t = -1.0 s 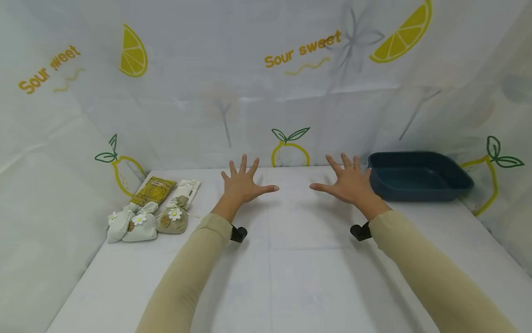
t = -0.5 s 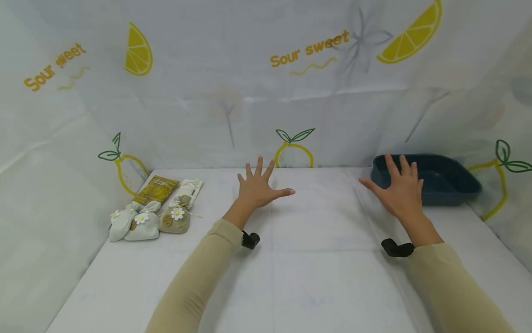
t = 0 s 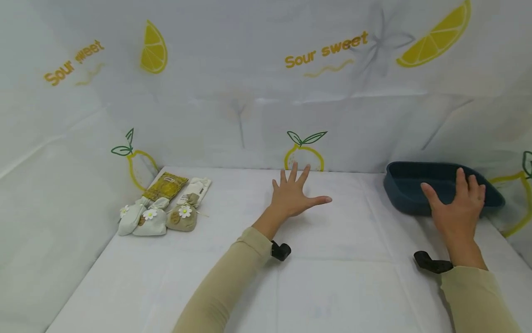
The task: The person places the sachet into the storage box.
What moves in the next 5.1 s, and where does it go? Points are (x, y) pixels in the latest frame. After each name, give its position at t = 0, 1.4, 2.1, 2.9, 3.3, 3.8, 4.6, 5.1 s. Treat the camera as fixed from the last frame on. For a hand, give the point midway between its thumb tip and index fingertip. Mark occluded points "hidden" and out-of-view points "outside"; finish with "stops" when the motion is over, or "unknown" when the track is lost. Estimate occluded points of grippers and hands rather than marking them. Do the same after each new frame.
dark blue storage box: (441, 189) (440, 190) (428, 192) (389, 188) (372, 187) (343, 185) (301, 182) (302, 183)
right hand: (452, 177) (490, 200) (496, 199) (436, 193) (414, 192) (384, 190) (338, 187) (338, 186)

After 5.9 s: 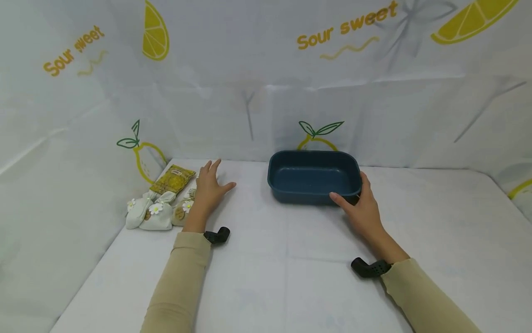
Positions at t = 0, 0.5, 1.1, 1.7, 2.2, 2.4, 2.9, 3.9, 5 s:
flat white packet: (209, 183) (214, 183) (226, 184) (226, 177) (252, 162) (268, 156) (293, 163) (297, 170) (293, 179)
left hand: (233, 170) (227, 176) (239, 178) (239, 171) (263, 156) (281, 151) (305, 154) (308, 160) (267, 158)

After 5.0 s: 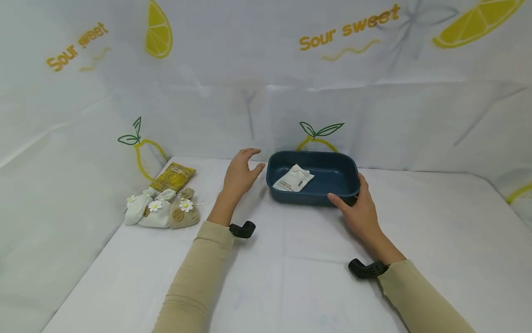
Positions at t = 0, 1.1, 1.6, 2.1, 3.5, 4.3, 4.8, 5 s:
yellow packet: (173, 178) (173, 178) (178, 176) (180, 175) (262, 149) (316, 155) (323, 169) (323, 171)
left hand: (268, 157) (184, 152) (189, 171) (189, 170) (270, 142) (325, 150) (332, 166) (332, 168)

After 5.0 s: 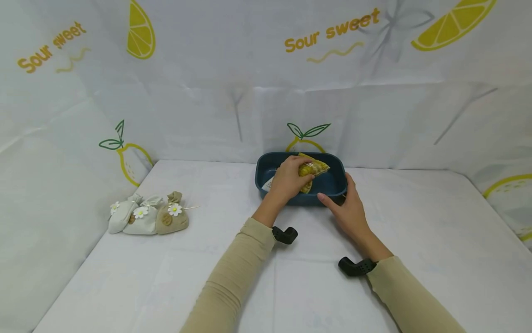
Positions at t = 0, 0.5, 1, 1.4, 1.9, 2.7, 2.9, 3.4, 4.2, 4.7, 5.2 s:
brown burlap sachet with daisy: (172, 217) (172, 217) (172, 217) (172, 217) (172, 217) (178, 213) (178, 211) (193, 189) (272, 158) (283, 167) (282, 168)
left hand: (320, 168) (317, 167) (315, 166) (281, 169) (202, 198) (199, 212) (195, 211) (210, 187) (289, 157) (300, 168) (301, 168)

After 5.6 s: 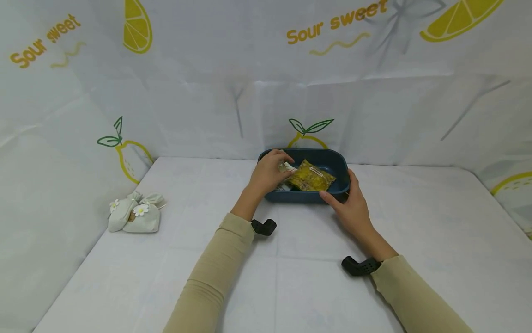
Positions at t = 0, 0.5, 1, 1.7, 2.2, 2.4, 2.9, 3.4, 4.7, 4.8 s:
brown burlap sachet with daisy: (284, 170) (274, 174) stops
white cloth sachet with daisy: (144, 217) (144, 217) (144, 217) (144, 217) (148, 214) (150, 215) (158, 220) (161, 221) (199, 185) (210, 179)
left hand: (299, 168) (293, 158) (210, 169) (166, 203) (168, 206) (172, 207) (175, 203) (182, 219) (218, 184) (228, 178)

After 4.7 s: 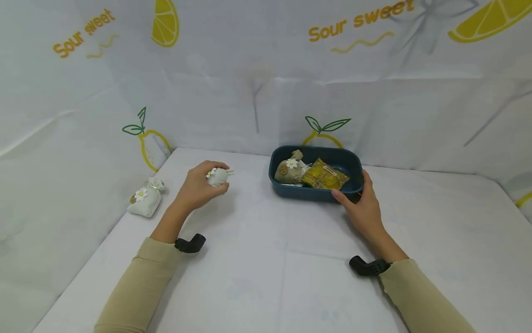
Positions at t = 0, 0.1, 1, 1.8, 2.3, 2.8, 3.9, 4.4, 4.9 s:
white cloth sachet with daisy: (216, 177) (226, 172) (303, 153) (319, 162) (321, 172) (313, 175) stops
left hand: (233, 177) (243, 172) (321, 152) (336, 162) (338, 174) (332, 166) (193, 182) (160, 184) (168, 196)

